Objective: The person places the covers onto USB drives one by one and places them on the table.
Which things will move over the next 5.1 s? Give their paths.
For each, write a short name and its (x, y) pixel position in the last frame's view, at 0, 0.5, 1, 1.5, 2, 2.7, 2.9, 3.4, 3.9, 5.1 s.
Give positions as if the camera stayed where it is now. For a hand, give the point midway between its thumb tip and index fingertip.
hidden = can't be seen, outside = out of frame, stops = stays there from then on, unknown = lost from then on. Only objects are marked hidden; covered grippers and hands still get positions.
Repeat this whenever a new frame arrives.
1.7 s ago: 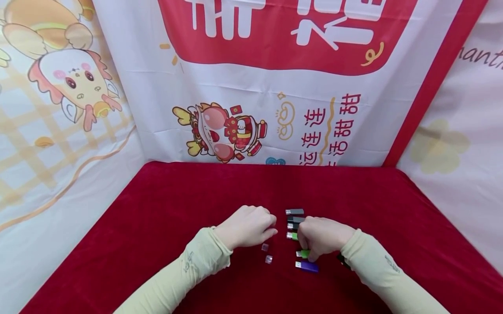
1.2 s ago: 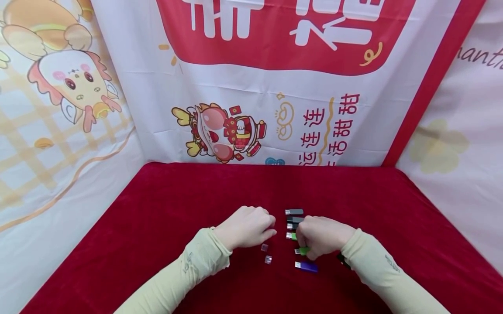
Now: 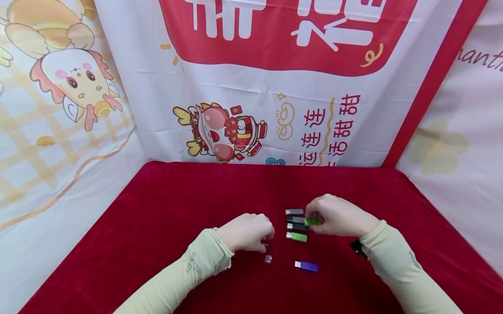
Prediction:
green USB drive: (311, 222) (311, 221) (310, 223) (310, 224) (311, 222) (303, 217) (301, 216) (298, 216) (298, 218) (295, 213)
clear plastic USB cap: (266, 246) hidden hidden hidden hidden (284, 212) (284, 212) (286, 214) (287, 216) (284, 211)
left hand: (262, 245) (262, 249) (261, 248) (263, 240) (267, 229) (281, 214) (281, 215) (282, 217) (283, 218) (279, 214)
right hand: (304, 227) (304, 226) (303, 228) (303, 229) (304, 228) (297, 221) (294, 220) (290, 221) stops

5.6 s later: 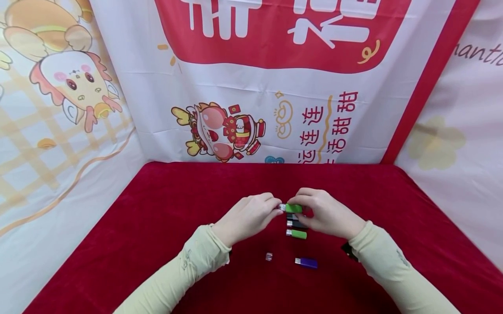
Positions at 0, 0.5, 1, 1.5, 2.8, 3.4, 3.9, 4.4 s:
green USB drive: (292, 208) (292, 207) (292, 209) (292, 210) (297, 237) (296, 240) stops
clear plastic USB cap: (282, 208) (283, 207) (282, 208) (283, 209) (288, 237) stops
left hand: (278, 211) (278, 210) (278, 212) (278, 214) (270, 221) (270, 222) (269, 223) (268, 228)
right hand: (287, 214) (288, 213) (288, 216) (287, 217) (294, 239) (295, 243) (297, 241) (304, 253)

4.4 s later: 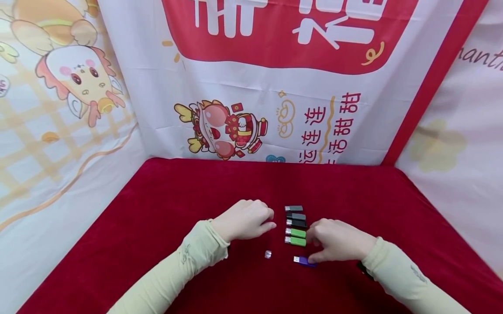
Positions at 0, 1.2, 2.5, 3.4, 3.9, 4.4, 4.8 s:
blue-purple USB drive: (304, 261) (305, 262) (303, 249) (306, 243) (306, 243) (307, 241) (307, 236)
left hand: (268, 226) (268, 233) (267, 248) (264, 253) (262, 251) (265, 245) (271, 227)
right hand: (303, 252) (307, 263) (301, 252) (305, 247) (304, 246) (303, 245) (303, 241)

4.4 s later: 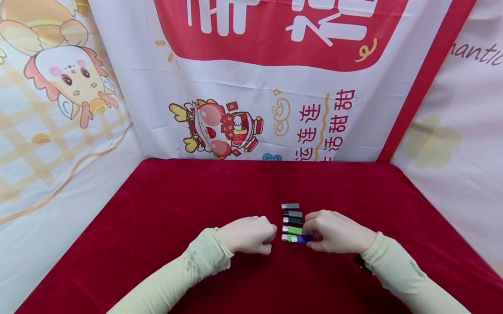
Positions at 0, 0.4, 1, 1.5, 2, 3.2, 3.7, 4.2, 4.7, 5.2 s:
blue-purple USB drive: (303, 238) (304, 234) (303, 228) (300, 225) (298, 226) (298, 225) (297, 222) (296, 222) stops
clear plastic USB cap: hidden hidden (283, 211) (286, 220) (286, 225) (287, 223) (287, 221) stops
left hand: (261, 243) (268, 226) (275, 216) (280, 222) (282, 224) (283, 225) (284, 222) (282, 222) stops
right hand: (300, 242) (300, 238) (300, 232) (297, 230) (295, 231) (295, 229) (294, 228) (294, 228) (292, 227) (290, 224)

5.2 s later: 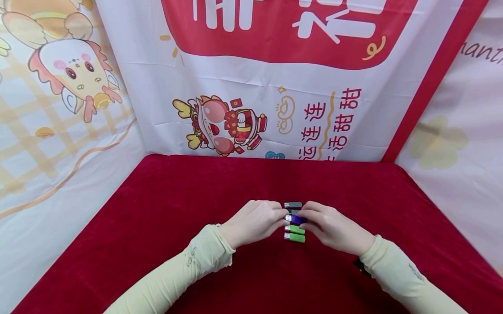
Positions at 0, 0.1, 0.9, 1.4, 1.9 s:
blue-purple USB drive: (297, 220) (297, 220) (297, 228) (296, 237) (296, 244)
clear plastic USB cap: (288, 218) (289, 218) (289, 227) (288, 236) (287, 243)
left hand: (283, 220) (282, 221) (280, 231) (276, 222) (276, 222)
right hand: (294, 224) (294, 223) (295, 233) (296, 242) (295, 249)

